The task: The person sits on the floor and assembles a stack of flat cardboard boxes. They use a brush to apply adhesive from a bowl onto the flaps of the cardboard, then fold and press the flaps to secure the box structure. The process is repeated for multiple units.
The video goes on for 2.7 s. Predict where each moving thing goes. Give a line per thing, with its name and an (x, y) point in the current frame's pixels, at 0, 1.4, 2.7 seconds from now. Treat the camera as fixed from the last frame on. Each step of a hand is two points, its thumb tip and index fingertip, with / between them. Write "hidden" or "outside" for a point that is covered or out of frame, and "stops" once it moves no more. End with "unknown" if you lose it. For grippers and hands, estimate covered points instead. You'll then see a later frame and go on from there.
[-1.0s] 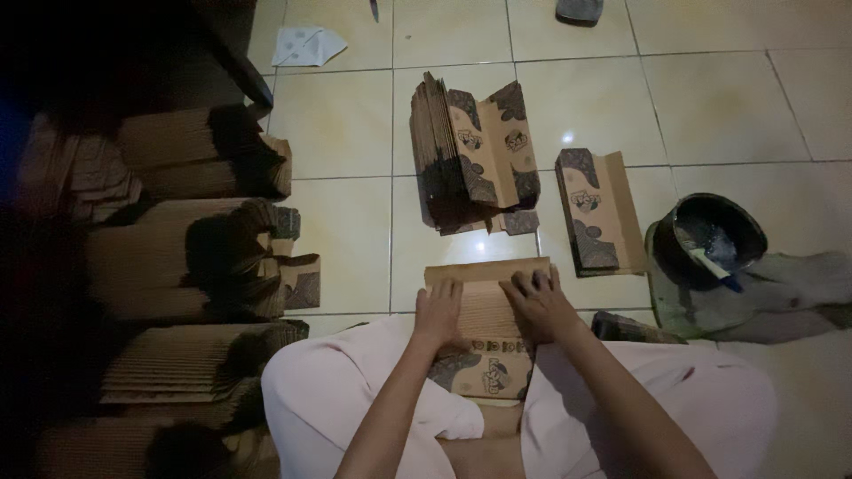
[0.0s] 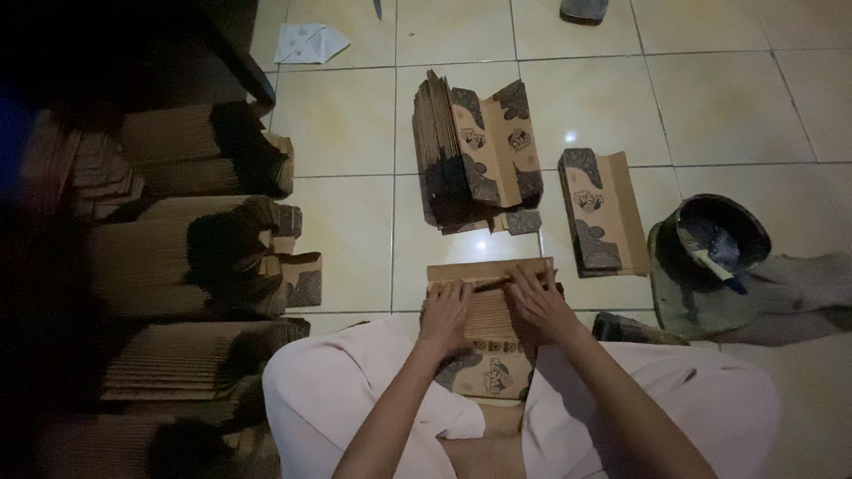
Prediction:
right hand: (523, 303)/(511, 280) (522, 313)/(506, 272) (514, 327)/(506, 296)

